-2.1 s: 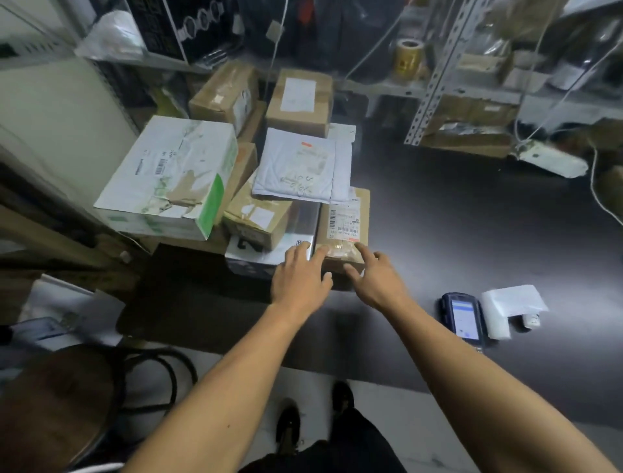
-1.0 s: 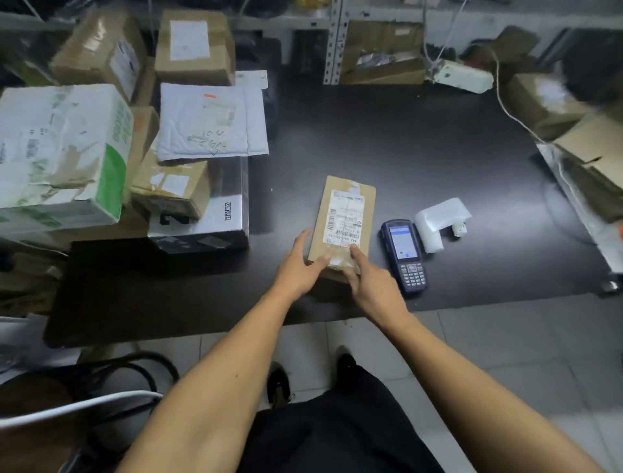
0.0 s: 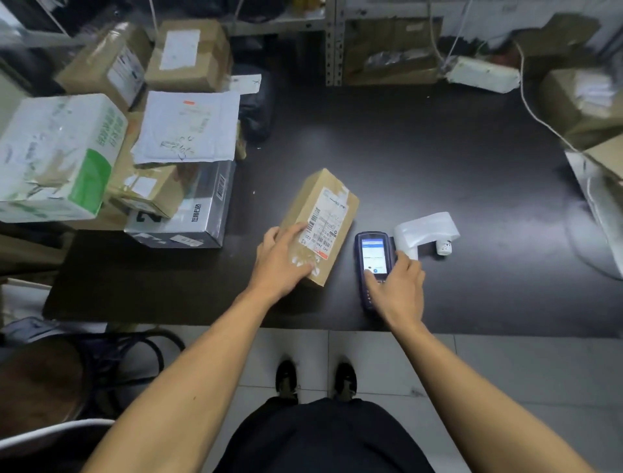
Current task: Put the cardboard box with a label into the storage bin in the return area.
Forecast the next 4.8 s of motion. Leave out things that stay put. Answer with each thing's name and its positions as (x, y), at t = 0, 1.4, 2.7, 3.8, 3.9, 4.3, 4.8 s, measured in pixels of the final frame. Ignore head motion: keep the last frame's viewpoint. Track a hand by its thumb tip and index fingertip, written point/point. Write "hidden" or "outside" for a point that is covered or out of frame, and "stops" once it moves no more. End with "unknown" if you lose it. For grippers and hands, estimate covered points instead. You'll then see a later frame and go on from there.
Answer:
small cardboard box with shipping label: (319, 224) (314, 222) (314, 222) (301, 230) stops
handheld barcode scanner: (375, 266) (365, 255) (376, 260) (363, 264) (362, 265) (361, 264) (366, 276)
left hand: (310, 266)/(305, 224) (298, 262)/(302, 211) (299, 260)/(302, 212) (303, 262)/(277, 229) (303, 263)/(276, 229) (300, 263)/(275, 227) (344, 236)/(343, 207)
right hand: (369, 271)/(398, 255) (365, 284)/(375, 237) (375, 287)/(387, 237) (346, 284)/(381, 264) (345, 283)/(380, 265) (345, 277)/(381, 262) (400, 254)/(423, 249)

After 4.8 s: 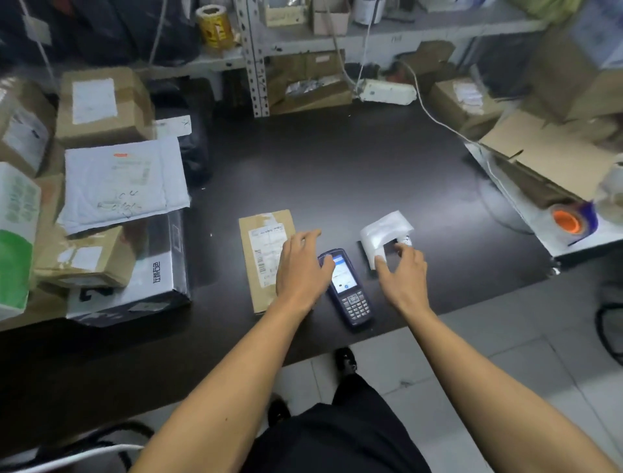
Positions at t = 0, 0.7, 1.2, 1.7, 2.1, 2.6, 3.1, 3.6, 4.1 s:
white strip of label stickers: (385, 233) (388, 226) (381, 255) (380, 260) (382, 254) stops
white sticker with black characters: hidden hidden (392, 226) (398, 237) (413, 225) (390, 205) (320, 247) (286, 288) (288, 288)
left hand: (326, 253)/(317, 227) (391, 223)/(383, 202) (382, 233)/(383, 215) (382, 237)/(387, 212) (378, 236)/(381, 211) (378, 190)/(376, 189) (314, 244)/(303, 227) (281, 283)/(265, 253) (273, 281)/(259, 253)
right hand: (378, 257)/(394, 248) (398, 236)/(397, 221) (412, 238)/(401, 233) (392, 234)/(393, 230) (421, 217)/(419, 221) (405, 197)/(408, 201) (333, 241)/(336, 224) (287, 276)/(286, 259) (298, 275)/(298, 251)

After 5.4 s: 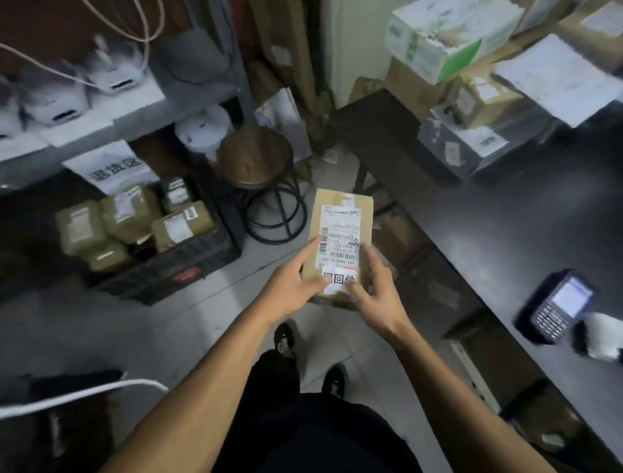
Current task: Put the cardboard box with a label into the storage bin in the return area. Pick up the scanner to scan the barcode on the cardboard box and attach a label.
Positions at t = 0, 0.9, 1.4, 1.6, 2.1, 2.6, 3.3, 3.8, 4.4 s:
small cardboard box with shipping label: (340, 246) (61, 246) (57, 202) (47, 215) (79, 252) (90, 259) (94, 260) (80, 251) (31, 229)
white sticker with black characters: (338, 279) (62, 271) (71, 215) (67, 221) (99, 245) (111, 249) (116, 250) (102, 244) (51, 221)
left hand: (328, 278)/(321, 235) (80, 277)/(63, 249) (83, 225)/(57, 211) (79, 232)/(54, 227) (108, 249)/(87, 259) (119, 252)/(97, 268) (124, 254)/(102, 270) (107, 250)/(87, 260) (108, 208)/(100, 192)
right hand: (343, 280)/(359, 241) (79, 271)/(90, 227) (84, 219)/(83, 191) (76, 224)/(62, 200) (108, 248)/(89, 241) (119, 253)/(93, 249) (123, 253)/(97, 251) (119, 241)/(108, 234) (123, 198)/(133, 178)

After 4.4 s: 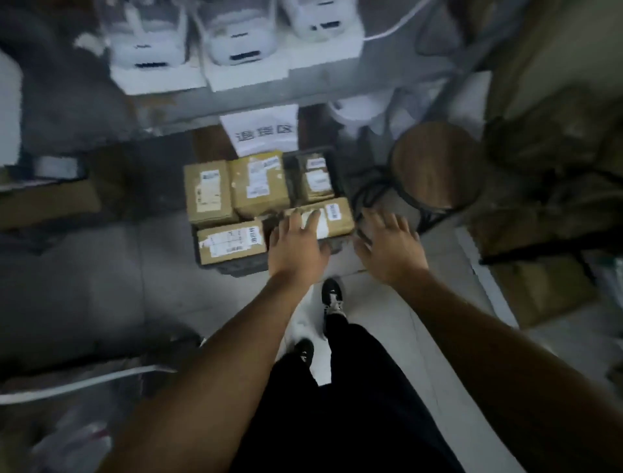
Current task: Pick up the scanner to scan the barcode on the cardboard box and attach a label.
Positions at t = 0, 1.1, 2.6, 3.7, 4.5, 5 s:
left hand: (327, 239)/(315, 209) outside outside outside outside outside
right hand: (357, 238)/(367, 206) outside outside outside outside outside

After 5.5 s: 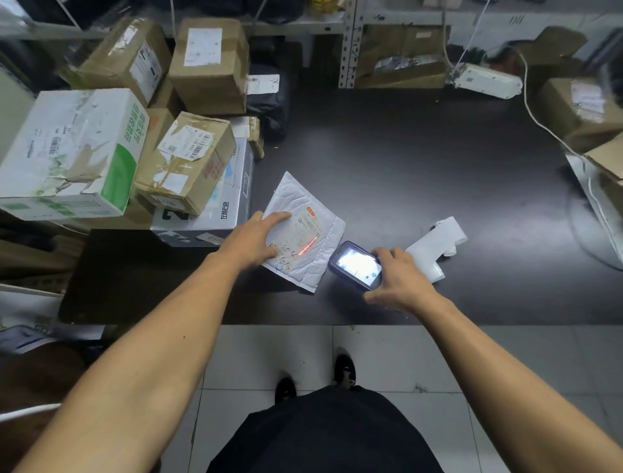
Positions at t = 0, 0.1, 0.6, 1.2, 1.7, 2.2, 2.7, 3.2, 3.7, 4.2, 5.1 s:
handheld barcode scanner: (360, 267) (360, 267) (361, 268) (362, 266) (361, 267) (373, 254) (373, 258) (375, 265) stops
white padded envelope: (302, 232) (303, 232) (302, 232) (298, 221) (290, 224) (298, 232) (308, 249) stops
white sticker with black characters: hidden hidden hidden hidden hidden hidden hidden hidden hidden (452, 225) (475, 210)
left hand: (275, 250)/(288, 212) (275, 250)/(288, 212) (275, 250)/(288, 212) (284, 249)/(279, 213) (288, 255)/(273, 220) (297, 255)/(279, 225) (297, 267)/(283, 238) (339, 245)/(337, 221) (443, 221)/(440, 212) (436, 238)/(443, 220) (431, 226)/(432, 197)
right hand: (364, 295)/(372, 251) (364, 295)/(372, 251) (367, 297)/(373, 253) (353, 285)/(369, 255) (348, 283)/(366, 261) (364, 274)/(387, 249) (357, 273)/(389, 259) (406, 257)/(430, 246) (464, 227)/(474, 220) (457, 241)/(455, 236) (481, 210)/(482, 212)

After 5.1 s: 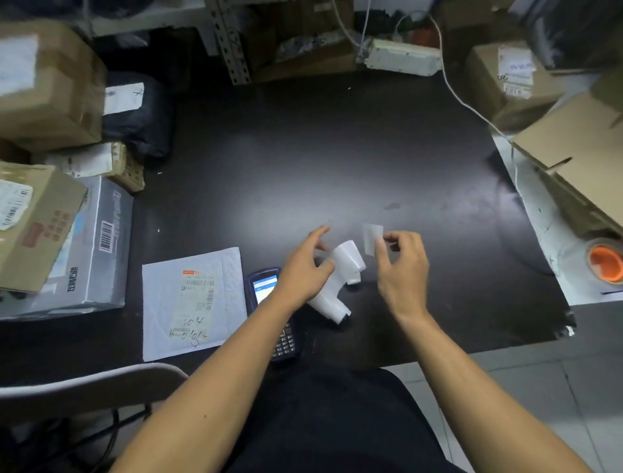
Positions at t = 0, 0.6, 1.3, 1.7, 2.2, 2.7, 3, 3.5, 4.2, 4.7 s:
white padded envelope: (194, 303) (194, 303) (194, 303) (194, 303) (194, 303) (183, 335) (179, 372) outside outside outside
white sticker with black characters: (373, 239) (219, 287) (156, 308) (161, 307) (157, 309) (148, 342) (140, 383) outside outside outside
left hand: (329, 260)/(329, 224) (205, 284)/(195, 262) (151, 312)/(134, 297) (149, 308)/(122, 298) (152, 320)/(132, 299) (156, 368)/(140, 326) (151, 410)/(132, 367) outside outside outside
right hand: (379, 239)/(382, 240) (214, 298)/(226, 273) (159, 294)/(162, 276) (165, 288)/(162, 272) (189, 300)/(190, 275) (195, 351)/(209, 319) (186, 393)/(208, 343) outside outside outside

